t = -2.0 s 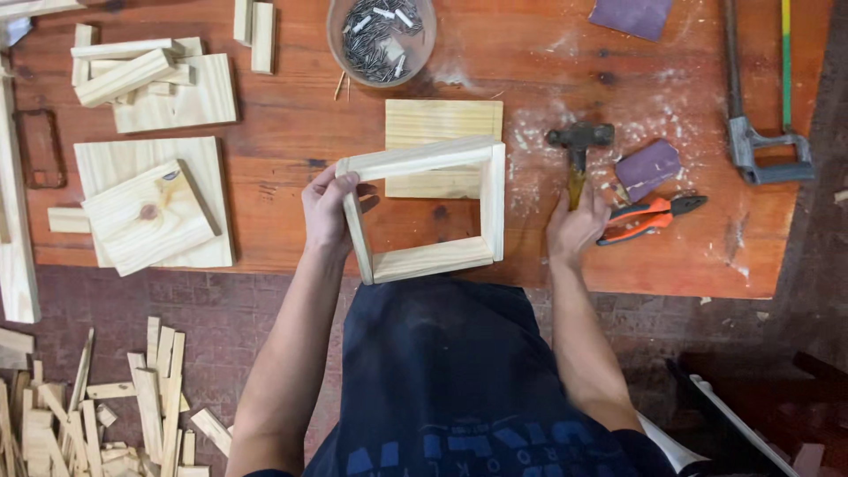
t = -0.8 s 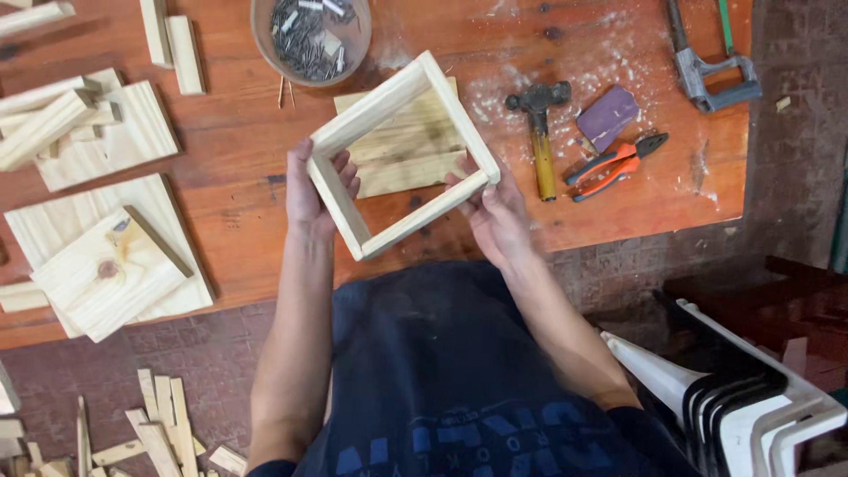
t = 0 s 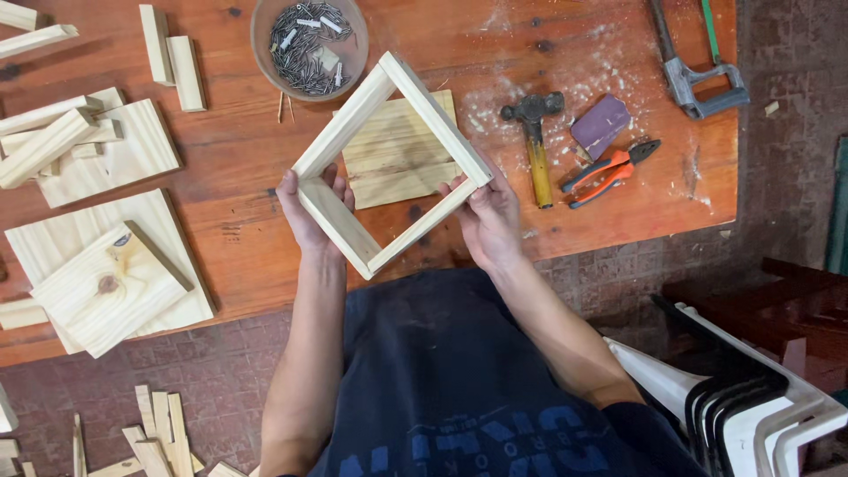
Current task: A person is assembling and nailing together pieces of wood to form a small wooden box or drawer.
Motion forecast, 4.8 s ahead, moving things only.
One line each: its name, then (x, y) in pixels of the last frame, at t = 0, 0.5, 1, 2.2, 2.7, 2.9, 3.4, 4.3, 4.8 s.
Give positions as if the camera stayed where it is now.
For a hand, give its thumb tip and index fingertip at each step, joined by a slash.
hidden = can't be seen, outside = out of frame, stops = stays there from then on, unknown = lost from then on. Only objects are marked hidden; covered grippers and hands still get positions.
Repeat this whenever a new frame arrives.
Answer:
four-sided wooden box frame: (391, 164) (424, 146) (433, 163) (410, 197) (409, 181) (392, 173) (368, 153) (346, 137) (357, 132)
left hand: (286, 168)/(326, 163) (323, 159)/(369, 172) (405, 271)/(379, 196) (303, 175)/(334, 156) (336, 178)/(341, 167) (344, 192)/(338, 178) (320, 181)/(319, 170) (293, 178)/(289, 160) (295, 164)/(268, 134)
right hand: (477, 186)/(477, 150) (496, 152)/(510, 106) (473, 120)/(488, 93) (474, 133)/(475, 110) (464, 155)/(467, 145) (467, 153)/(457, 137) (446, 202)/(441, 184) (454, 196)/(457, 148) (458, 185)/(451, 163)

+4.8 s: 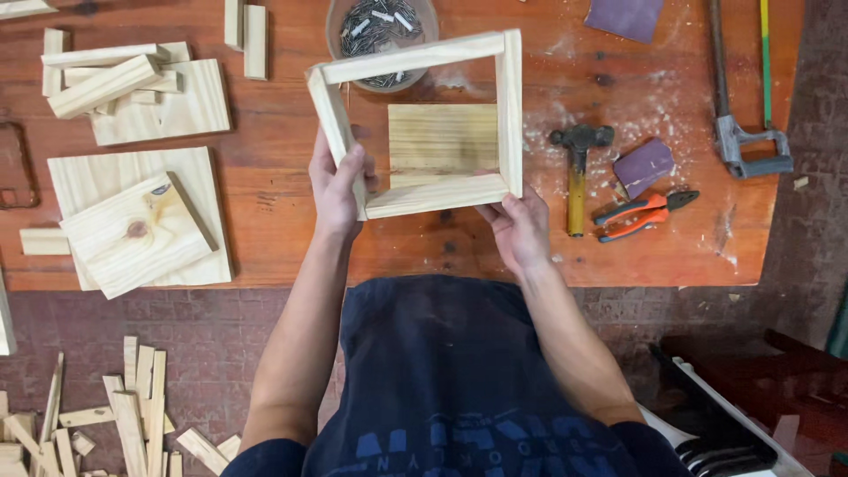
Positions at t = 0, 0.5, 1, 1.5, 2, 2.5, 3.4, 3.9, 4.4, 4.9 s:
four-sided wooden box frame: (420, 126) (450, 151) (446, 152) (446, 152) (447, 150) stops
left hand: (356, 145)/(335, 112) (398, 147)/(389, 126) (403, 173)/(392, 147) (418, 227)/(380, 162) (397, 208)/(405, 182) (391, 198)/(398, 197) (392, 195)/(398, 196) (393, 194)/(400, 197) (391, 197)/(401, 198) (420, 205)/(384, 138)
right hand: (507, 194)/(501, 173) (506, 185)/(504, 198) (499, 179)/(506, 181) (485, 225)/(508, 165) (494, 208)/(492, 198) (495, 202)/(493, 195) (499, 203)/(492, 197) (500, 204)/(492, 199) (502, 203)/(494, 195) (489, 184)/(529, 122)

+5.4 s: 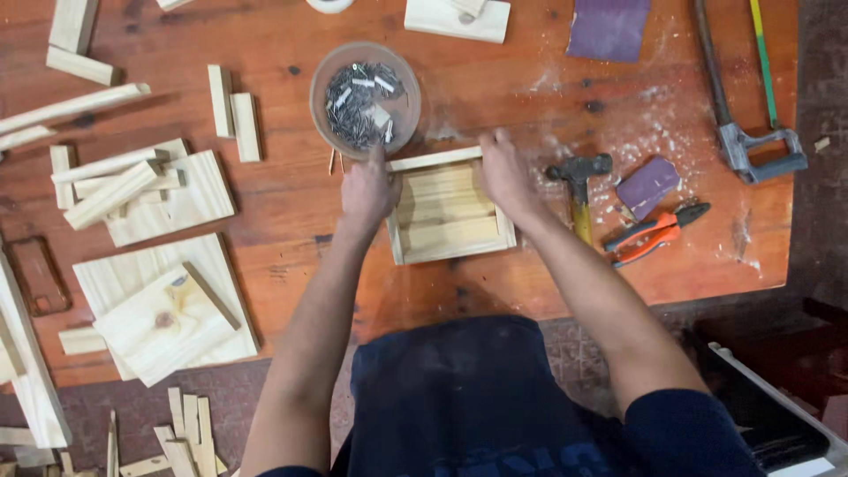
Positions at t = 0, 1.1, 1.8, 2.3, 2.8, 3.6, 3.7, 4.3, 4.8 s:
four-sided wooden box frame: (447, 204) (447, 204) (446, 205) (449, 205) (449, 203) (445, 231) (445, 222) (454, 226) (447, 218)
left hand: (399, 176)/(381, 160) (385, 172)/(383, 157) (385, 169)/(387, 155) (384, 168)/(385, 154) (396, 188)/(380, 182) (484, 277)/(473, 281) (484, 264)/(484, 281) (421, 272)/(391, 243) (397, 269)/(392, 249)
right hand: (476, 165)/(480, 149) (485, 161)/(478, 153) (490, 164)/(480, 158) (487, 167)/(480, 157) (493, 210)/(523, 194) (407, 183)/(393, 183) (399, 195)/(389, 191) (490, 242)/(503, 219) (488, 273)/(513, 216)

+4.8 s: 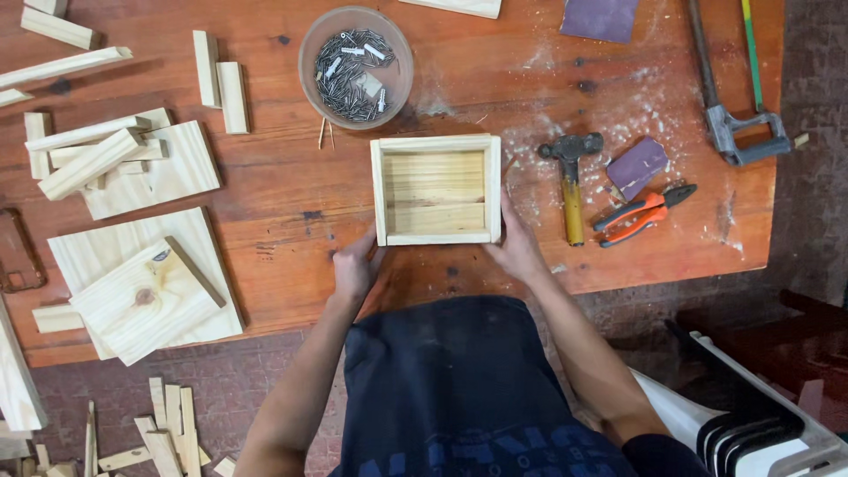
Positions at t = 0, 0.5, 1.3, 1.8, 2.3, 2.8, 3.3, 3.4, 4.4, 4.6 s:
four-sided wooden box frame: (436, 189) (432, 185) (437, 184) (435, 180) (434, 182) (436, 175) (435, 183) (436, 182) (457, 218) (456, 215)
left hand: (385, 242)/(380, 221) (375, 237)/(374, 216) (383, 167)/(365, 138) (381, 167)/(364, 136) (381, 170)/(365, 139) (395, 148)/(374, 114) (459, 146)/(466, 134) (456, 145)/(465, 134) (428, 174)/(441, 147) (428, 169)/(443, 144)
right hand: (476, 245)/(502, 186) (483, 234)/(492, 216) (390, 149)/(381, 137) (385, 144)/(374, 134) (386, 145)/(377, 138) (464, 134)/(470, 112) (498, 144)/(502, 128) (503, 144)/(505, 131) (463, 183)/(462, 156) (454, 174)/(456, 146)

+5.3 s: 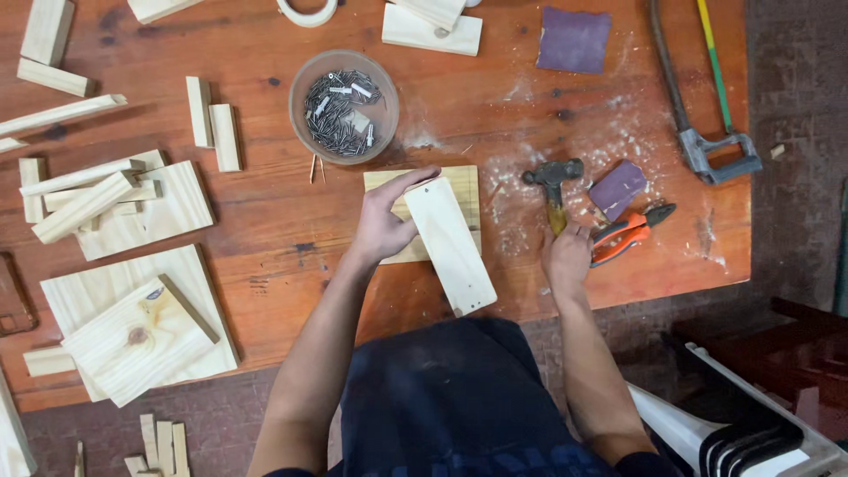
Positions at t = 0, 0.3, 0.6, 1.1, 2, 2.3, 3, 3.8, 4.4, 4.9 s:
four-sided wooden box frame: (450, 246) (450, 247) (450, 252) (450, 250) (452, 251) (447, 256) (432, 266) (398, 253) (403, 222) (402, 214)
yellow-handled hammer: (555, 203) (571, 195) (485, 232) (496, 222) (493, 210) (524, 203) (564, 200) (557, 210) (546, 192) (525, 175)
left hand: (431, 212)/(435, 169) (425, 201)/(437, 171) (428, 201)/(437, 180) (429, 200)/(435, 182) (430, 203)/(438, 185) (424, 200)/(434, 188) (385, 209)/(363, 194) (383, 206)/(381, 204) (438, 237)/(434, 229) (435, 243)/(434, 265)
right hand: (549, 230)/(572, 222) (547, 229)/(555, 240) (504, 286)/(521, 281) (497, 259)/(507, 261) (501, 265)/(519, 268) (522, 258)/(537, 269) (526, 243)/(535, 251) (510, 238)/(513, 241) (488, 237)/(503, 239) (479, 220)/(493, 228)

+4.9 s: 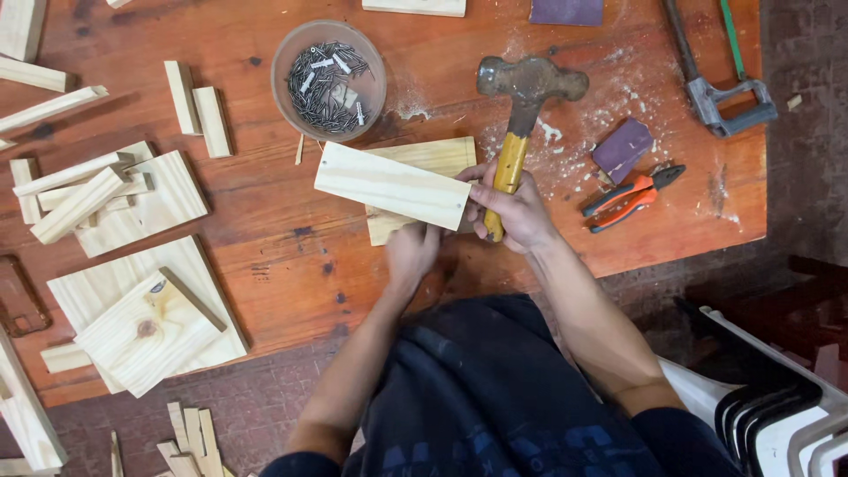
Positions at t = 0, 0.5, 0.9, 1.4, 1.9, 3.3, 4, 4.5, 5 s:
four-sided wooden box frame: (394, 188) (401, 196) (397, 193) (399, 199) (383, 197) (411, 212) (430, 197) (429, 205) (423, 225)
yellow-handled hammer: (517, 136) (523, 138) (545, 195) (539, 232) (513, 238) (430, 254) (520, 244) (546, 219) (526, 187)
left hand: (431, 217)/(433, 240) (466, 221)/(471, 169) (460, 218)/(459, 165) (461, 221)/(461, 173) (388, 266)/(363, 165) (381, 249)/(352, 206) (396, 220)/(394, 224) (359, 201)/(385, 224) (350, 257)/(346, 216)
right hand: (470, 188)/(486, 196) (477, 187)/(486, 191) (529, 251)/(549, 270) (534, 271)/(553, 284) (510, 287)/(529, 292) (441, 301)/(461, 303) (504, 296)/(519, 312) (494, 239)/(513, 254) (485, 242)/(504, 251)

